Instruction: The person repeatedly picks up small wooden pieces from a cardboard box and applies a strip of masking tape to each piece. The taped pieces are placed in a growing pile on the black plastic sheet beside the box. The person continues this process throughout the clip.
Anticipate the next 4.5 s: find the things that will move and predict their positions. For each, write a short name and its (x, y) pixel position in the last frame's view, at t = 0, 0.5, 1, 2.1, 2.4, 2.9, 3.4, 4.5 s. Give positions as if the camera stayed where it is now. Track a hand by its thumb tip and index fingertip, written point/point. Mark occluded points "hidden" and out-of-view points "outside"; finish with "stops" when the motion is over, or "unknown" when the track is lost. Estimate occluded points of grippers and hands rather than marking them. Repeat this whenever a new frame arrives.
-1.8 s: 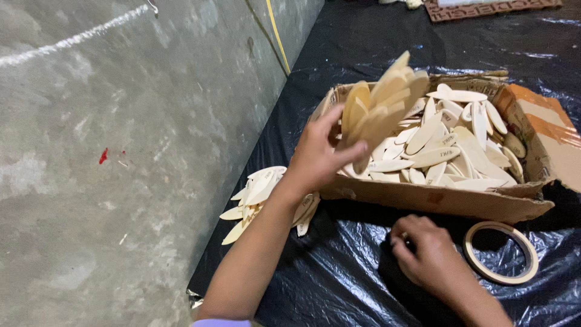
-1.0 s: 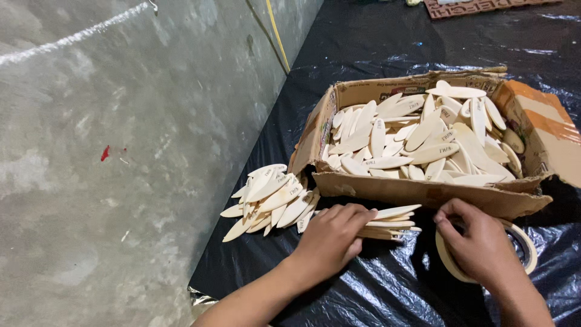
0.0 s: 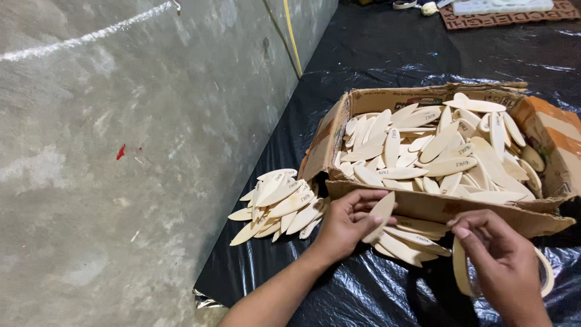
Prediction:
masking tape roll: (472, 262) (408, 253) (415, 256) (425, 249) (458, 257) (429, 256) stops
oval wooden piece: (379, 217) (385, 218) (384, 219) (370, 212) (373, 209) (398, 226) (402, 230) (402, 230)
left hand: (382, 220)/(387, 194) (402, 236)/(391, 204) (405, 240)/(391, 207) (389, 224)/(372, 204) (371, 219)/(376, 203) (386, 226)/(398, 209) (399, 233)/(398, 227) (394, 232)/(397, 226)
right hand: (459, 228)/(456, 231) (413, 243)/(415, 227) (396, 263)/(420, 225) (413, 239)/(412, 238) (438, 234)/(442, 245) (400, 243)/(403, 243) (403, 236)/(406, 238) (399, 239)/(407, 243)

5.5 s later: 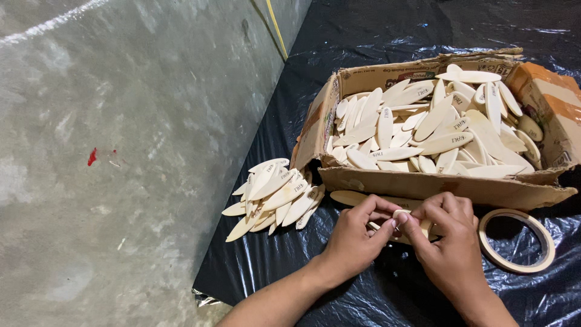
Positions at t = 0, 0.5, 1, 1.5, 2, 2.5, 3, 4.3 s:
masking tape roll: (430, 238) (430, 238) (436, 239) (434, 248) (430, 248) (430, 244) (384, 246) (445, 239)
oval wooden piece: (401, 216) (402, 215) (397, 213) (399, 212) (397, 213) (396, 211) (389, 193) (403, 207)
left hand: (399, 220)/(398, 214) (398, 220)/(399, 216) (386, 206)/(387, 208) (393, 214)/(392, 215) (396, 217)/(396, 216) (393, 213)/(389, 215) (370, 196)/(367, 198) (393, 212)/(386, 213)
right hand: (401, 217)/(410, 223) (402, 218)/(411, 222) (407, 225)/(421, 216) (405, 218)/(415, 227) (405, 217)/(413, 227) (405, 230)/(424, 219) (433, 217)/(429, 212) (414, 217)/(423, 222)

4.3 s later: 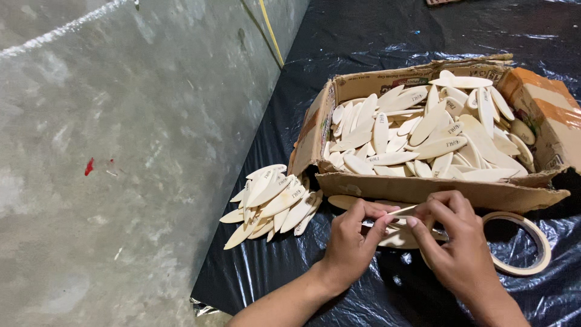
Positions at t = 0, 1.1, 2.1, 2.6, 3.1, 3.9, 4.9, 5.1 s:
oval wooden piece: (399, 212) (411, 214) (400, 218) (398, 219) (389, 225) (393, 216) (393, 220) (387, 224)
left hand: (389, 217)/(382, 218) (399, 229)/(390, 228) (396, 219)/(391, 219) (397, 222)/(391, 221) (404, 228)/(395, 211) (394, 218)/(392, 219) (395, 221)/(391, 223) (401, 229)/(403, 220)
right hand: (411, 221)/(420, 226) (410, 218)/(425, 180) (414, 222)/(413, 209) (414, 222)/(417, 211) (406, 232)/(414, 216) (414, 222)/(423, 209) (410, 221)/(419, 209) (402, 229)/(413, 217)

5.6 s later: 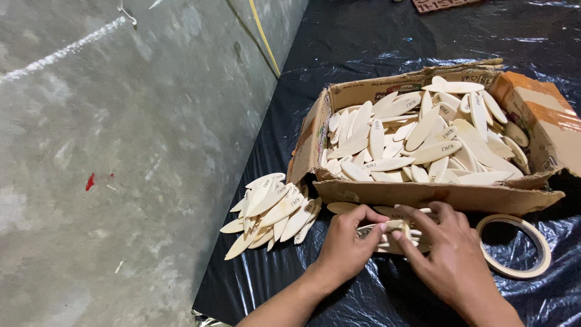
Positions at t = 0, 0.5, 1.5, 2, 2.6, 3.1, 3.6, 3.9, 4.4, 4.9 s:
masking tape roll: (430, 236) (437, 236) (427, 234) (412, 233) (409, 233) (416, 230) (415, 231) (413, 231) (407, 234) (405, 236)
oval wooden piece: (381, 226) (382, 228) (381, 233) (374, 231) (372, 234) (375, 233) (374, 235) (376, 247) (363, 223) (362, 225)
left hand: (384, 224)/(385, 223) (388, 227)/(389, 226) (395, 239)/(389, 231) (389, 227)/(390, 230) (389, 231)/(381, 233) (391, 226)/(385, 231) (391, 226)/(382, 233) (384, 221)/(380, 227) (382, 221)/(376, 209) (389, 222)/(383, 221)
right hand: (397, 238)/(398, 208) (406, 233)/(405, 219) (399, 235)/(400, 232) (394, 239)/(392, 220) (392, 239)/(386, 221) (396, 230)/(396, 226) (389, 233)/(392, 226) (389, 233)/(393, 226) (391, 241)/(399, 218) (385, 247)/(394, 218)

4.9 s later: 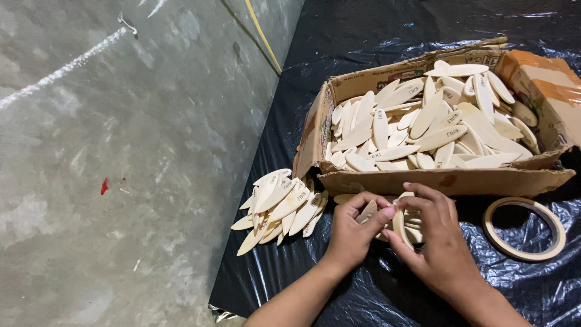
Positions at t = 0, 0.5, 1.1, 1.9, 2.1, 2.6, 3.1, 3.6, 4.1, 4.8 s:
masking tape roll: (409, 223) (427, 238) (435, 241) (421, 243) stops
oval wooden piece: (367, 214) (375, 217) (377, 224) (386, 216) (387, 217) (388, 220) (388, 215) (396, 212) (394, 216) (392, 215)
left hand: (393, 210)/(387, 210) (394, 212)/(392, 211) (373, 208)/(374, 203) (387, 213)/(385, 207) (388, 216)/(386, 211) (390, 219)/(385, 216) (386, 213)/(379, 214) (385, 215)/(380, 218) (385, 220)/(379, 224) (381, 219)/(376, 221)
right hand: (390, 235)/(398, 205) (405, 224)/(410, 213) (417, 210)/(417, 219) (399, 210)/(397, 219) (397, 212)/(395, 218) (399, 216)/(398, 219) (390, 223)/(406, 222) (399, 221)/(405, 212) (399, 223)/(411, 218) (399, 221)/(413, 221)

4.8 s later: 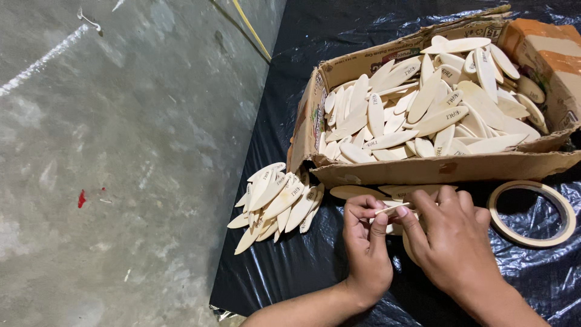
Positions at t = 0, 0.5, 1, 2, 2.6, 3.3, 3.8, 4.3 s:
masking tape roll: (423, 235) (428, 232) (433, 233) (435, 224) (442, 229) (442, 226) (443, 221) (438, 214)
left hand: (379, 215)/(375, 217) (398, 211)/(396, 205) (383, 205)/(383, 205) (397, 211)/(382, 212) (391, 208)/(376, 212) (394, 211)/(379, 217) (406, 218)/(405, 213) (393, 209)/(395, 207)
right hand: (399, 214)/(414, 212) (400, 215)/(420, 209) (407, 211)/(408, 199) (402, 215)/(420, 205) (415, 211)/(422, 197) (416, 207)/(424, 197) (411, 221)/(428, 198) (410, 210)/(416, 189)

